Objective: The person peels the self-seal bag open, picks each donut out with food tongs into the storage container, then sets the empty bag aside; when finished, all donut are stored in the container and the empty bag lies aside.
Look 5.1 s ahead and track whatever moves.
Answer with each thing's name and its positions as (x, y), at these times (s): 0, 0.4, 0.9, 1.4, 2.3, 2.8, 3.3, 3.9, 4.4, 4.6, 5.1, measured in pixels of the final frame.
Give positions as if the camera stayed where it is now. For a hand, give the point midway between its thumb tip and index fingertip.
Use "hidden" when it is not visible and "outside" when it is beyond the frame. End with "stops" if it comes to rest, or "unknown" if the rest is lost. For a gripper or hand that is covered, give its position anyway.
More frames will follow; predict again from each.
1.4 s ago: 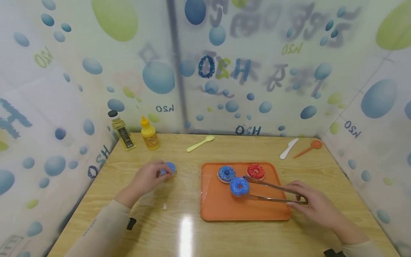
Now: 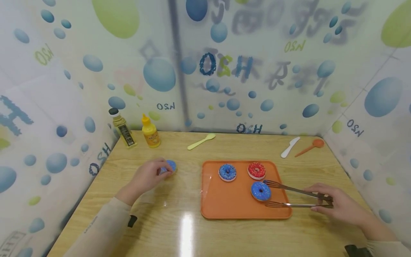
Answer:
brown food tongs: (297, 197) (292, 192) (256, 191) (228, 187) (197, 179) (194, 178) (191, 177) (195, 179) (206, 186) (213, 186) (230, 189)
blue sprinkled donut: (168, 166) (168, 166) (168, 166) (168, 166) (168, 166) (168, 166) (168, 166) (170, 173) (175, 180) (180, 179) (197, 182)
right hand: (303, 200) (297, 195) (262, 194) (235, 192) (204, 183) (201, 180) (198, 181) (201, 183) (211, 189) (217, 190) (235, 193)

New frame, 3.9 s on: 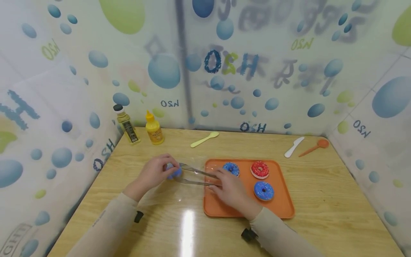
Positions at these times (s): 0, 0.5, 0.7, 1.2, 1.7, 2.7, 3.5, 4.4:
brown food tongs: (198, 177) (209, 184) (216, 185) (233, 188) (249, 196) (265, 202) (300, 180) (316, 185)
blue sprinkled donut: (173, 171) (179, 178) (183, 177) (200, 180) (213, 189) (228, 195) stops
clear self-seal bag: (182, 180) (182, 179) (182, 179) (180, 180) (180, 181) (178, 183) (176, 184) (174, 185)
left hand: (174, 169) (171, 170) (170, 170) (166, 171) (164, 173) (162, 174) (159, 177) (158, 179)
right hand: (204, 181) (214, 188) (220, 188) (238, 192) (254, 200) (271, 205) (305, 189) (323, 194)

